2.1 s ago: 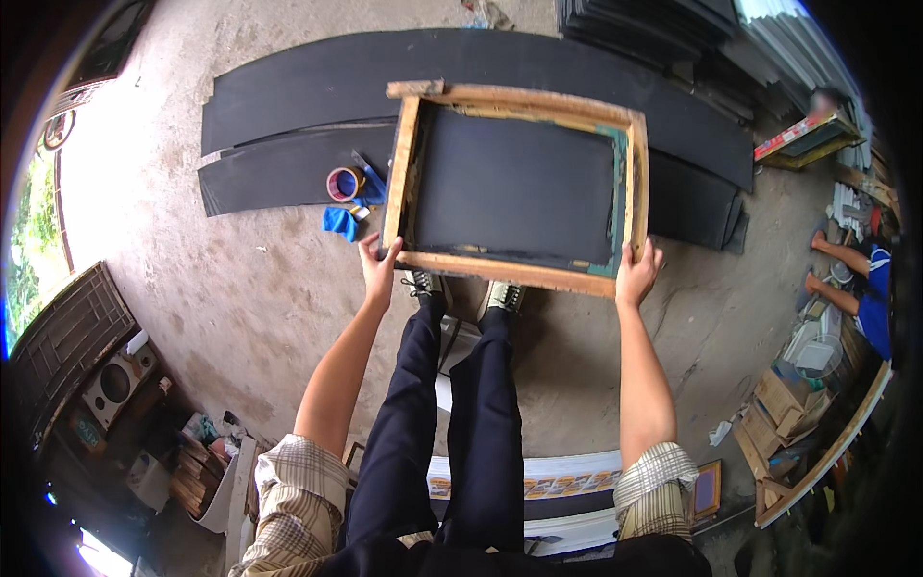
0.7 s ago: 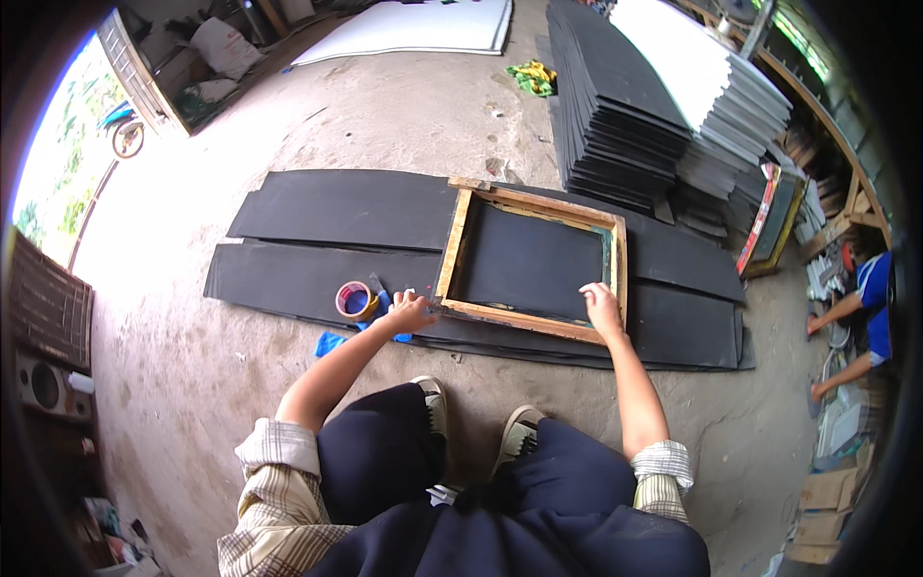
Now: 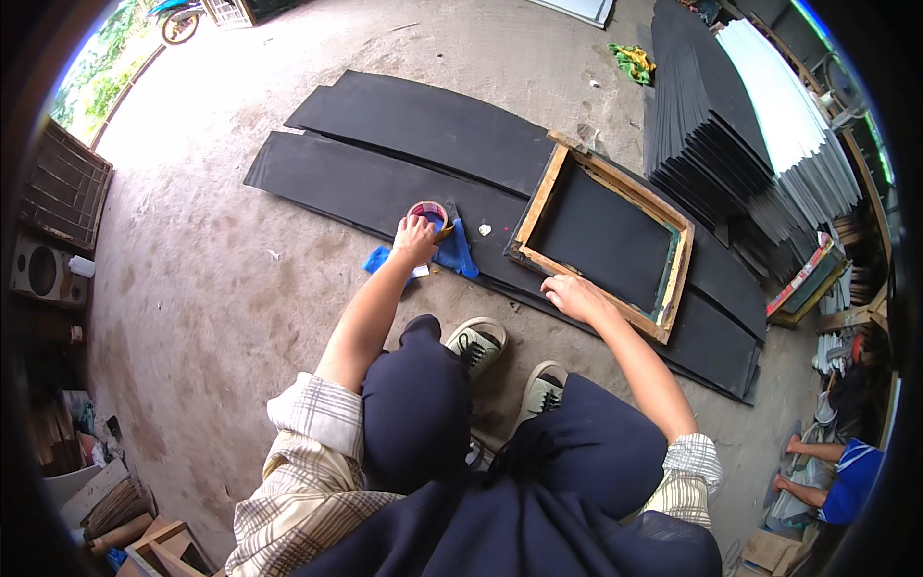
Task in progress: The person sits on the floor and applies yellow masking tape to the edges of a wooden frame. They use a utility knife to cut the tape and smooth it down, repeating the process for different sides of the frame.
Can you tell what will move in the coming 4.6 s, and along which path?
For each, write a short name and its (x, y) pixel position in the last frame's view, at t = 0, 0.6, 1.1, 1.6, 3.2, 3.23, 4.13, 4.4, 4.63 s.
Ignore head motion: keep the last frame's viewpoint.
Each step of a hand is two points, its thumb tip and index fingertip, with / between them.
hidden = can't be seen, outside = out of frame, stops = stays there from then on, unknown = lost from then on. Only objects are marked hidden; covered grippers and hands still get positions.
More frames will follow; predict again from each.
yellow tape roll: (428, 221) (559, 175) (714, 246) (671, 259) (529, 255) (530, 255) (539, 244) stops
left hand: (433, 250)/(432, 227) (542, 205)/(544, 190) (678, 278)/(681, 266) (657, 273)/(658, 254) (525, 261)/(508, 251) (528, 260)/(510, 250) (536, 249)/(529, 239) stops
right hand: (549, 296)/(546, 292) (604, 220)/(614, 191) (730, 295)/(746, 267) (696, 276)/(693, 281) (642, 343)/(645, 344) (644, 341)/(646, 343) (642, 331)/(646, 338) stops

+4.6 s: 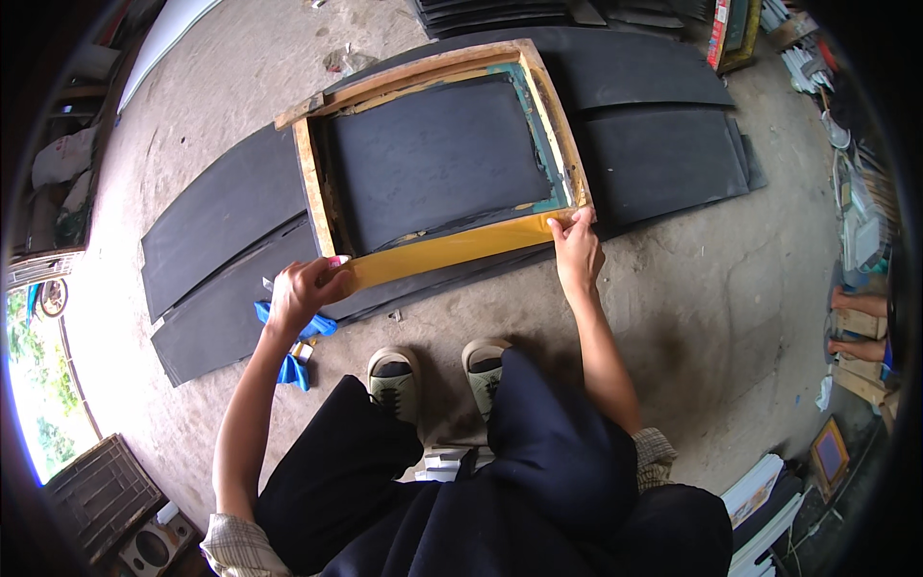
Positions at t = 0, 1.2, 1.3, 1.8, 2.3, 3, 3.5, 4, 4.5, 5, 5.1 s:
yellow tape roll: (332, 278) (330, 270) (331, 268) (333, 267) (320, 266) (300, 259) (309, 258) (304, 290) stops
scrap of old brown tape: hidden (569, 170) (571, 157) (579, 128) (587, 161) (577, 193) (583, 188) (579, 197) (567, 189) (549, 150) (532, 125)
left hand: (342, 275)/(330, 270) (338, 266)/(326, 263) (339, 264)/(327, 263) (343, 261)/(332, 258) (333, 251)/(318, 255) (310, 242)/(312, 235) (319, 230)/(310, 214) (499, 211)/(495, 197) (558, 179)/(558, 188) (534, 137)/(539, 139) (515, 114)/(520, 115)
right hand: (558, 220)/(576, 222) (584, 160)/(579, 155) (578, 142)/(577, 139) (585, 114)/(588, 114) (611, 161)/(610, 151) (575, 203)/(578, 196) (577, 207)/(580, 201) (581, 208)/(589, 191) (572, 209)/(584, 189) (568, 180)/(577, 167) (568, 181)/(576, 169)

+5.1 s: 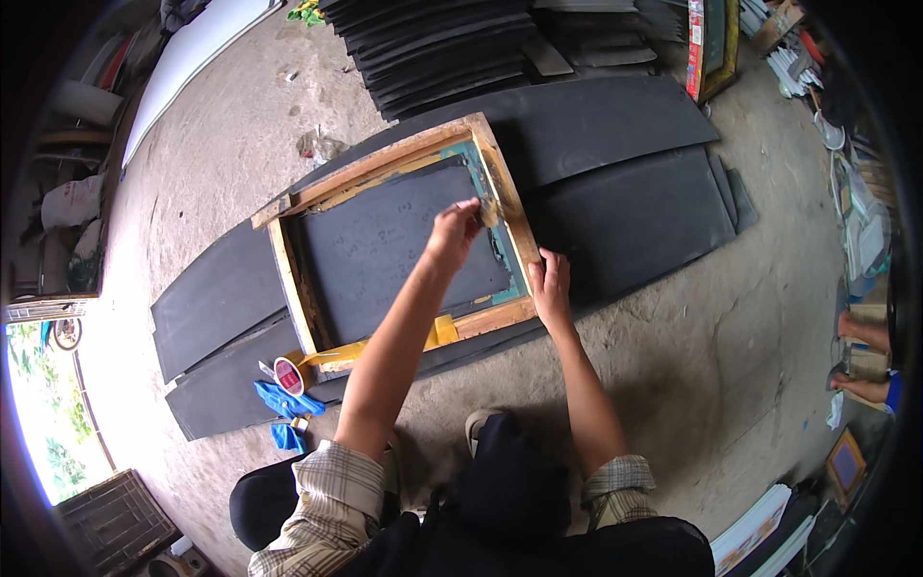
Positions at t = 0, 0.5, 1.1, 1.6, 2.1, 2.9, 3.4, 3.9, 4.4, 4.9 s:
yellow tape roll: (293, 374) (293, 374) (293, 374) (293, 374) (293, 374) (293, 374) (293, 374) (297, 376) (298, 373) (292, 404)
scrap of old brown tape: (489, 212) (434, 152) (358, 117) (333, 212) (230, 384) (259, 424) (264, 460) stops
left hand: (472, 200)/(477, 201) (396, 139)/(399, 145) (326, 116)/(332, 117) (319, 227)/(315, 213) (214, 420)/(191, 402) (255, 453)/(248, 451) (263, 456)/(251, 457) (318, 384)/(299, 375) (322, 386)/(308, 378) (292, 398)/(281, 400)
right hand: (531, 264)/(540, 248) (533, 266)/(541, 250) (531, 266)/(537, 251) (538, 261)/(552, 241) (448, 226)/(448, 196) (292, 424)/(277, 416) (286, 426)/(275, 419) (409, 342)/(403, 341) (456, 300)/(471, 293) (513, 275)/(525, 275)

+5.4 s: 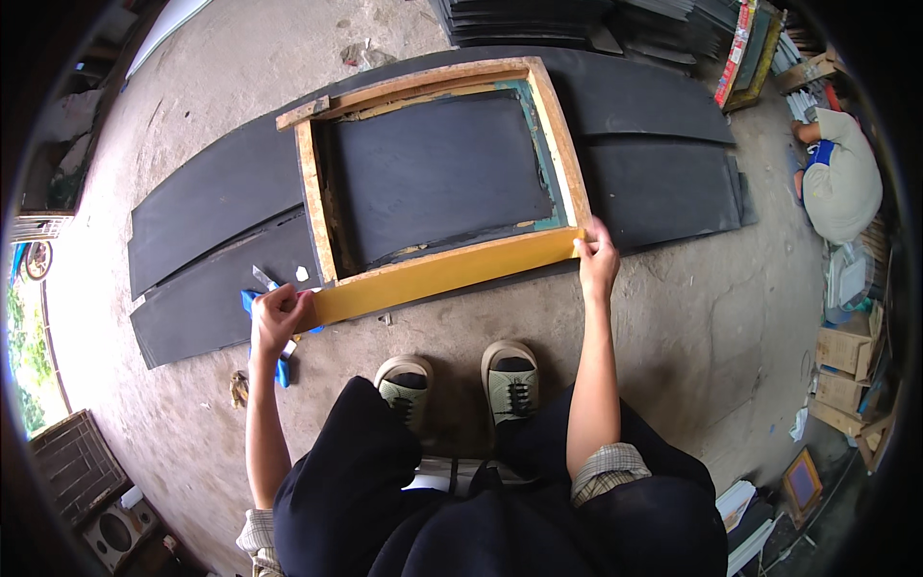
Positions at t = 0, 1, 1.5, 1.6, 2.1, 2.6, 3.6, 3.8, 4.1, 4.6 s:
yellow tape roll: (298, 310) (296, 307) (296, 307) (297, 306) (289, 305) (294, 299) (292, 300) (286, 305) (263, 332) (226, 341)
left hand: (308, 293)/(287, 307) (302, 288)/(280, 304) (307, 286)/(283, 303) (310, 285)/(288, 302) (317, 276)/(298, 287) (331, 273)/(317, 281) (355, 275)/(326, 272) (347, 274)/(320, 264) (312, 264)/(292, 261) (272, 358)/(275, 355)
right hand: (580, 239)/(592, 230) (575, 229)/(598, 223) (577, 228)/(599, 222) (579, 226)/(603, 220) (582, 223)/(606, 234) (587, 222)/(605, 236) (588, 222)/(613, 229) (584, 220)/(605, 218) (515, 211)/(523, 199) (301, 317)/(287, 305)

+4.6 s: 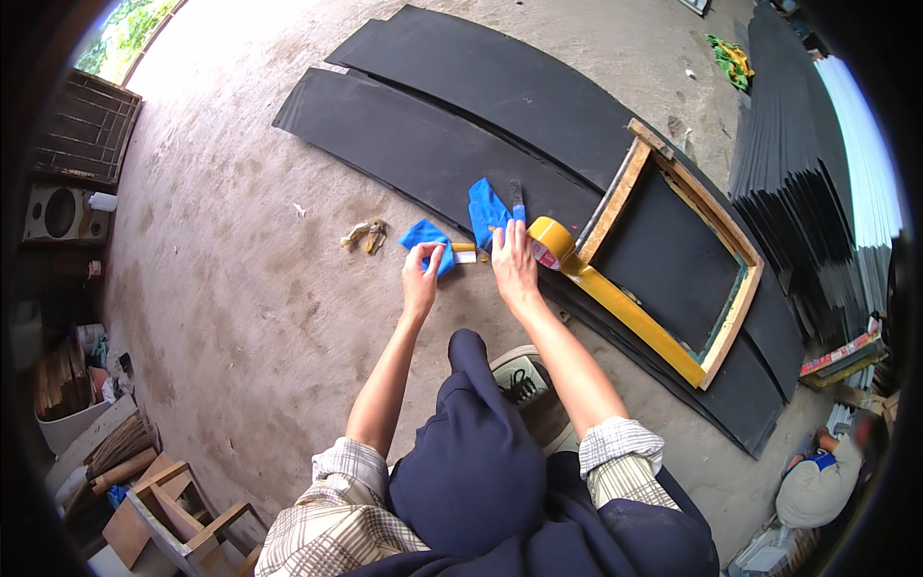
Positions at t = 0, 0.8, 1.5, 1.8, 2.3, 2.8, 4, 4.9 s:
yellow tape roll: (549, 242) (549, 242) (593, 229) (589, 226) (600, 236) (597, 237) (597, 222) (614, 240)
blue utility knife: (519, 209) (492, 193) (718, 344) (716, 318) (725, 374) (752, 364) stops
left hand: (439, 248)/(439, 247) (416, 236)/(422, 234) (532, 198)/(548, 178) (537, 200)/(549, 184) (532, 202)/(554, 196) (528, 207)/(549, 198) (510, 189)/(534, 173) (532, 197)/(546, 186)
right hand: (503, 247)/(502, 228) (507, 218)/(513, 195) (699, 326)/(699, 319) (692, 309)/(694, 306) (717, 359)/(724, 366) (693, 321)/(691, 305) (712, 338)/(720, 329) (714, 363)/(714, 356)

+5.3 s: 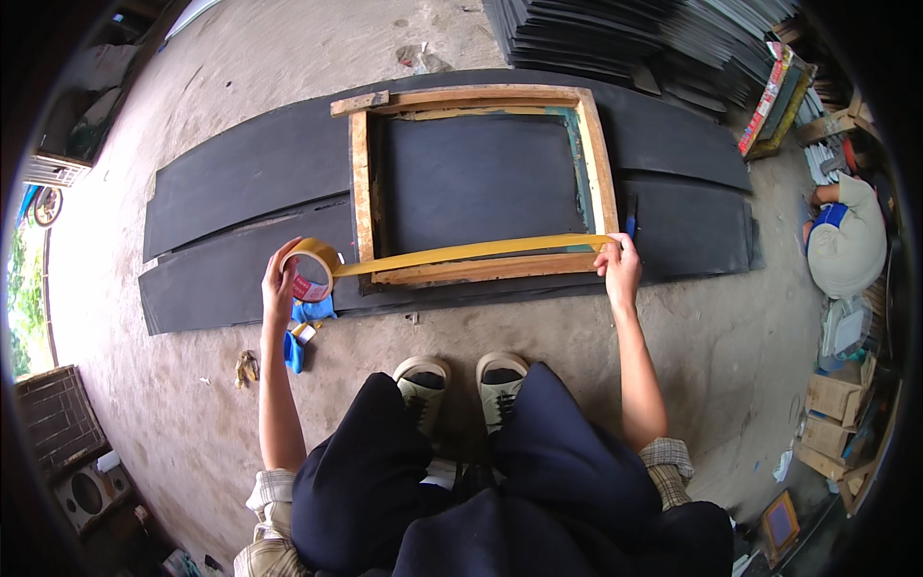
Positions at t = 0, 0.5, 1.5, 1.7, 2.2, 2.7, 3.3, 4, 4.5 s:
yellow tape roll: (313, 268) (309, 256) (295, 266) (299, 264) (301, 268) (297, 266) (305, 266) (327, 276) (340, 283)
left hand: (292, 259)/(297, 240) (288, 251)/(293, 227) (275, 259)/(277, 240) (276, 259)/(280, 240) (279, 262)/(284, 244) (275, 262)/(279, 243) (286, 270)/(278, 244) (304, 286)/(304, 255) (314, 288)/(315, 261)
right hand: (613, 241)/(607, 235) (579, 238)/(574, 234) (570, 228)/(558, 220) (586, 224)/(582, 209) (593, 224)/(586, 220) (600, 223)/(589, 222) (600, 233)/(602, 222) (621, 251)/(612, 248) (611, 259)/(622, 249)

